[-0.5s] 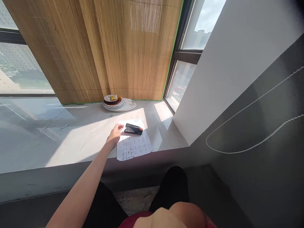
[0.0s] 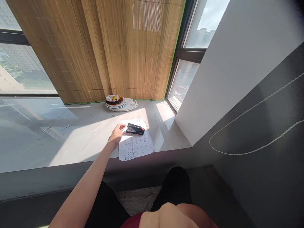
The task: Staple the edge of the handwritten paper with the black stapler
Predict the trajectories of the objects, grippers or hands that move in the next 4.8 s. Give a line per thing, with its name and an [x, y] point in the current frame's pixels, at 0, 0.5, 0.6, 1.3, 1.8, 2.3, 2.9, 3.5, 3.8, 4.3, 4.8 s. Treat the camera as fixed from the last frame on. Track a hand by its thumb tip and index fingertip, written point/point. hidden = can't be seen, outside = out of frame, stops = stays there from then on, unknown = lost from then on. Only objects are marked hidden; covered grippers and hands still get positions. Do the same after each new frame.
left hand: [123, 134]/[125, 126] [124, 131]/[125, 126] [125, 131]/[125, 126] [122, 125]/[126, 127] [116, 123]/[123, 124] [112, 121]/[121, 124] [110, 124]/[118, 124] [113, 122]/[120, 124] [113, 124]/[115, 128] [117, 126]/[116, 130] [116, 121]/[116, 122]

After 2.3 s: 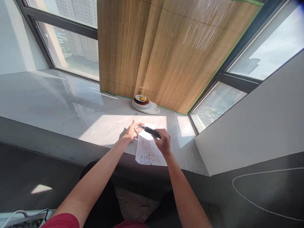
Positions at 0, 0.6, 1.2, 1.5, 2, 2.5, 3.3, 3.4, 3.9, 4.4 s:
black stapler: [152, 132] [158, 132] [157, 136] stops
left hand: [137, 118]/[144, 124] [134, 121]/[141, 123] [138, 119]/[144, 124] [138, 121]/[138, 125] [140, 124]/[139, 128] [139, 119]/[139, 120] [144, 123]/[144, 124] [146, 125]/[146, 126] [146, 126]/[147, 126] [147, 127]/[147, 125]
right hand: [154, 134]/[151, 131] [157, 133]/[157, 131] [136, 128]/[135, 128] [158, 126]/[155, 124] [168, 127]/[166, 121] [168, 133]/[165, 133] [169, 132]/[167, 131] [170, 131]/[168, 129] [155, 136]/[156, 131] [156, 136]/[155, 132]

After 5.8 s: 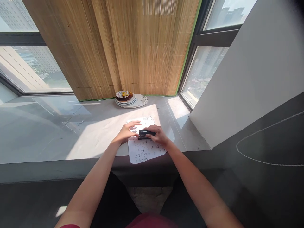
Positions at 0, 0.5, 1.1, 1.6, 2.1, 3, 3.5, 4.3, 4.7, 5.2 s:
black stapler: [147, 134] [151, 129] [162, 121] [161, 120] [160, 121] [163, 119] [147, 130] [157, 122] stops
handwritten white paper: [145, 141] [145, 141] [142, 141] [143, 143] [143, 143] [143, 143] [143, 143] [153, 133] [157, 129] [120, 136]
left hand: [140, 135]/[142, 127] [140, 131]/[141, 127] [153, 129]/[154, 124] [156, 133]/[159, 127] [157, 134]/[161, 127] [156, 133]/[159, 128] [134, 113]/[136, 118] [124, 117]/[126, 120] [110, 125]/[111, 127] unknown
right hand: [146, 134]/[142, 130] [151, 127]/[149, 123] [164, 119]/[161, 115] [163, 120]/[157, 117] [162, 120]/[156, 117] [163, 121]/[159, 115] [146, 132]/[146, 127] unknown

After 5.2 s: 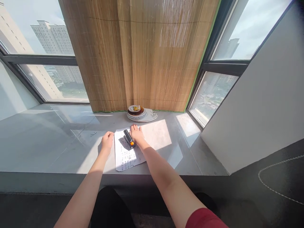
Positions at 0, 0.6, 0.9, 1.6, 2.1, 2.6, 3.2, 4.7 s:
black stapler: [129, 139] [129, 139] [151, 141] [151, 144] [149, 143] [139, 141] [157, 145] [158, 149]
handwritten white paper: [129, 150] [152, 151] stops
right hand: [131, 131]/[131, 126] [153, 132]/[153, 129] [153, 137]/[154, 134] [161, 139]/[159, 144] [152, 143]/[153, 137] [142, 144]/[138, 143] [157, 144]/[158, 142] [173, 124]/[172, 124]

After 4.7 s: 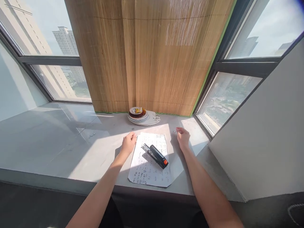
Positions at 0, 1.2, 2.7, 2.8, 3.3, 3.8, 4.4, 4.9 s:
black stapler: [158, 156] [154, 150] [156, 137] [156, 137] [157, 137] [156, 138] [159, 137] [156, 137]
left hand: [137, 135]/[135, 139] [138, 127]/[139, 129] [147, 134]/[149, 134] [148, 134]/[149, 135] [149, 135]/[149, 137] [149, 135]/[149, 137] [149, 138]/[150, 135] [150, 136]/[151, 134]
right hand: [176, 129]/[175, 129] [157, 154]/[153, 149] [157, 140]/[154, 135] [157, 140]/[154, 135] [156, 140]/[154, 135] [156, 140]/[153, 136] [158, 140]/[155, 136] [155, 138]/[152, 133]

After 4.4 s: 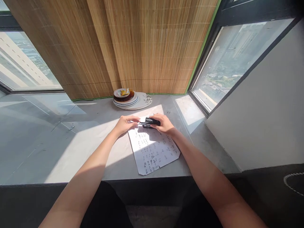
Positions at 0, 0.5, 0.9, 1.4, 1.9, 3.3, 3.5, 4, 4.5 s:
black stapler: [151, 122] [147, 122] [164, 115] [158, 118] [154, 118] [153, 120] [159, 116] [138, 127] [169, 134]
handwritten white paper: [152, 146] [152, 146] [142, 146] [137, 151] [139, 152] [139, 152] [139, 152] [139, 152] [169, 150]
left hand: [139, 124]/[140, 121] [140, 122]/[142, 120] [137, 125]/[141, 123] [145, 130]/[151, 125] [147, 133]/[153, 127] [147, 133]/[152, 127] [147, 133]/[153, 127] [119, 110]/[122, 118] [121, 110]/[123, 117]
right hand: [150, 126]/[146, 121] [146, 124]/[142, 118] [165, 114]/[161, 110] [158, 119]/[153, 116] [155, 120]/[149, 116] [156, 121]/[149, 118] [160, 119]/[156, 113] [141, 132]/[139, 127] [177, 122]/[175, 120]

